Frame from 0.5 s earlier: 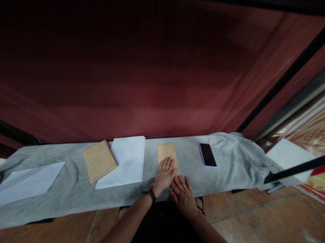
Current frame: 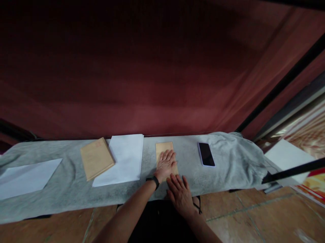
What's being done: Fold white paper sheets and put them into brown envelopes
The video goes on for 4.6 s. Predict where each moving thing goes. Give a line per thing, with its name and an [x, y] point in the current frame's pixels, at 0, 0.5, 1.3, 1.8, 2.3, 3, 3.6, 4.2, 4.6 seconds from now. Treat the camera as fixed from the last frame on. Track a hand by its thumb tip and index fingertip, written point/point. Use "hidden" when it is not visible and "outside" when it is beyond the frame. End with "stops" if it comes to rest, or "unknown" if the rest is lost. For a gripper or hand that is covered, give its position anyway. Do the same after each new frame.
brown envelope: [166, 158] [166, 159] [166, 161] [166, 161] [167, 161] [169, 160] [168, 159] [182, 152] [190, 156]
left hand: [175, 162]/[176, 153] [173, 179]/[174, 168] [163, 202]/[163, 182] [164, 205]/[163, 183] [164, 203]/[163, 182] [167, 195]/[167, 180] [166, 194]/[167, 179] [166, 193]/[169, 181] [165, 193]/[170, 181]
right hand: [170, 191]/[167, 180] [171, 190]/[168, 182] [177, 191]/[176, 179] [179, 180]/[178, 173] [177, 174]/[178, 176] [175, 174]/[175, 167] [181, 173]/[179, 169] [193, 164]/[189, 163] [201, 168]/[199, 165]

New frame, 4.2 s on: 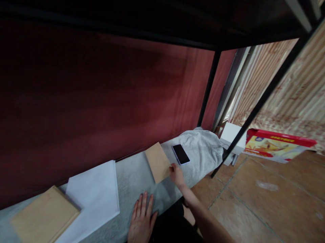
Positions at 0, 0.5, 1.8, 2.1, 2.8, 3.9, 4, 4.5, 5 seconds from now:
brown envelope: [158, 162] [166, 163] stops
white paper sheet: [92, 199] [92, 199] [89, 204] [89, 205] [92, 203] [143, 187] [146, 187] [140, 184] [140, 184]
left hand: [154, 212]/[152, 197] [153, 212]/[154, 196] [110, 224]/[113, 215] [111, 222]/[111, 215] [111, 221]/[113, 213] [141, 212]/[143, 202] [130, 209]/[133, 198] [116, 210]/[124, 196] [134, 200]/[132, 190]
right hand: [172, 169]/[169, 170] [179, 169]/[178, 167] [163, 183]/[161, 174] [163, 179]/[162, 172] [161, 166]/[161, 159] [157, 185]/[156, 184] [161, 184]/[159, 182] [156, 183]/[153, 180] [158, 185]/[154, 174]

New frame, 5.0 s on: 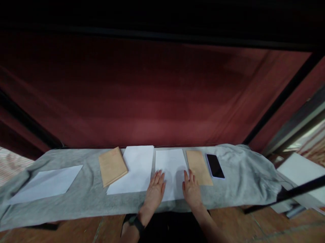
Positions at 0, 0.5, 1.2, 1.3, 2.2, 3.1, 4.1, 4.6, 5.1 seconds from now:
left hand: [163, 184]/[164, 174] [170, 180]/[170, 171] [167, 161]/[165, 155] [168, 165]/[167, 159] [170, 191]/[167, 178] unknown
right hand: [185, 182]/[184, 171] [174, 177]/[173, 171] [175, 161]/[176, 155] [175, 161]/[177, 155] [177, 187]/[179, 176] [189, 209]/[188, 192] [179, 197]/[178, 186] stops

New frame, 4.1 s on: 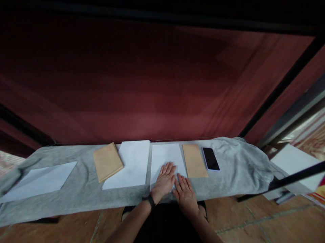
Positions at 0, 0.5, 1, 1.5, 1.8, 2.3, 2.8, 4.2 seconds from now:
white paper sheet: [168, 166] [168, 166] [168, 167] [168, 166] [168, 166] [166, 167] [170, 176] [167, 171]
left hand: [173, 176]/[175, 167] [167, 160]/[163, 153] [173, 155]/[172, 149] [164, 187]/[165, 175] [158, 194]/[164, 182] [153, 187]/[160, 182] [154, 192]/[157, 185] [151, 181]/[151, 172]
right hand: [174, 190]/[174, 179] [173, 190]/[173, 178] [173, 190]/[173, 177] [174, 191]/[174, 178] [174, 190]/[174, 178] [183, 193]/[180, 180] [191, 190]/[186, 184] [185, 178]/[185, 170]

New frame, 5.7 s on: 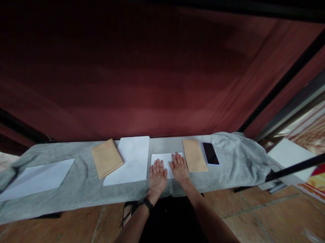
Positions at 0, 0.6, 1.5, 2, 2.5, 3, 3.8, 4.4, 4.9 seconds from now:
left hand: [164, 171]/[162, 162] [164, 163]/[160, 155] [164, 172]/[164, 162] [165, 172]/[159, 162] [165, 174]/[158, 165] [170, 178]/[169, 167] [169, 172]/[168, 164] [164, 167]/[161, 158] [164, 167]/[161, 158]
right hand: [171, 163]/[173, 155] [172, 163]/[174, 155] [168, 171]/[169, 162] [174, 182]/[177, 170] [177, 188]/[182, 175] [178, 188]/[182, 175] [171, 178]/[169, 168] [171, 173]/[169, 165] [170, 162]/[173, 154]

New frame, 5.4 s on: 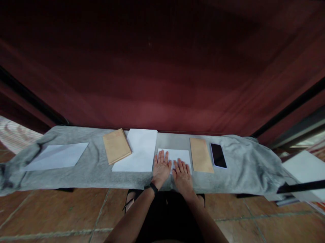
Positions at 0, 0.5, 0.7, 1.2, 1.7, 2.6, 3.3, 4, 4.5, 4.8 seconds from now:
left hand: [169, 162]/[167, 153] [171, 166]/[168, 156] [173, 175]/[175, 165] [171, 178]/[168, 165] [175, 183]/[177, 172] [175, 171]/[177, 163] [176, 161]/[174, 152] [167, 177]/[164, 165] [176, 180]/[175, 170] [174, 176]/[177, 168]
right hand: [174, 171]/[175, 162] [177, 178]/[181, 167] [177, 179]/[181, 167] [177, 179]/[182, 167] [179, 179]/[182, 168] [176, 183]/[174, 173] [175, 181]/[174, 171] [180, 180]/[183, 170] [189, 178]/[188, 170] [189, 174]/[190, 168]

